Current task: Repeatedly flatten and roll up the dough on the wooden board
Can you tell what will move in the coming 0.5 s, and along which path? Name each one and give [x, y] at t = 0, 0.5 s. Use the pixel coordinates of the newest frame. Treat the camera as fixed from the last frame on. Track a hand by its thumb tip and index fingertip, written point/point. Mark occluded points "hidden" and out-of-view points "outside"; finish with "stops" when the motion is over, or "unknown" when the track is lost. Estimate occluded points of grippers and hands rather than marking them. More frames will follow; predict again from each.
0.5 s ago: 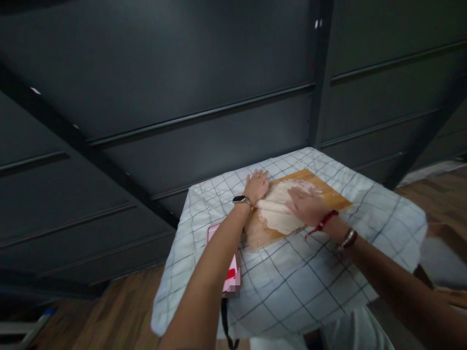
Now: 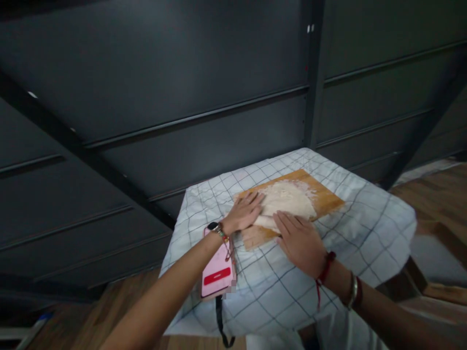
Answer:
right hand: [277, 236]/[274, 218] [287, 227]/[283, 215]

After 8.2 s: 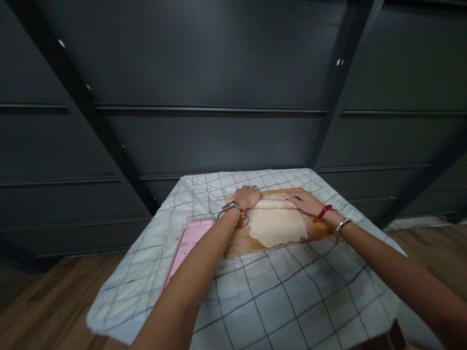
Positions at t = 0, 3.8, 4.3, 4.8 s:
pale wooden rolling pin: [276, 204] [273, 204] [270, 203] [270, 224]

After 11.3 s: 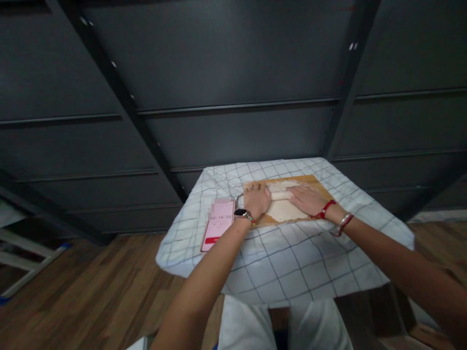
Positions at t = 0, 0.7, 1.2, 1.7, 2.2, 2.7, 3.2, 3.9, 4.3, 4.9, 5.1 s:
right hand: [289, 197]/[285, 190] [285, 203]/[283, 199] [287, 208]/[287, 203] [288, 204]/[287, 203] [287, 204]/[289, 205] [289, 201]/[291, 206] [290, 196]/[291, 200] [285, 179]/[287, 178] [281, 190]/[282, 193] [283, 204]/[279, 196] [284, 207]/[283, 201]

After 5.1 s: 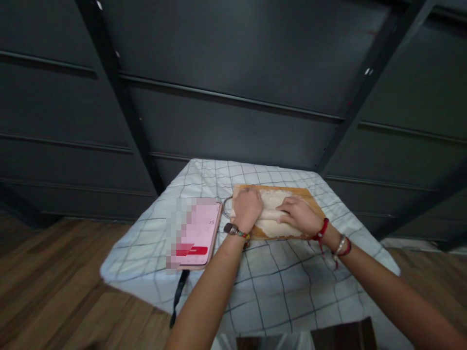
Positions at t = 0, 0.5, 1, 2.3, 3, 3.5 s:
left hand: [256, 194]/[255, 191] [258, 198]/[254, 198] [257, 198]/[255, 198] [259, 200]/[256, 198] [259, 200]/[257, 197] [246, 192]/[242, 184]

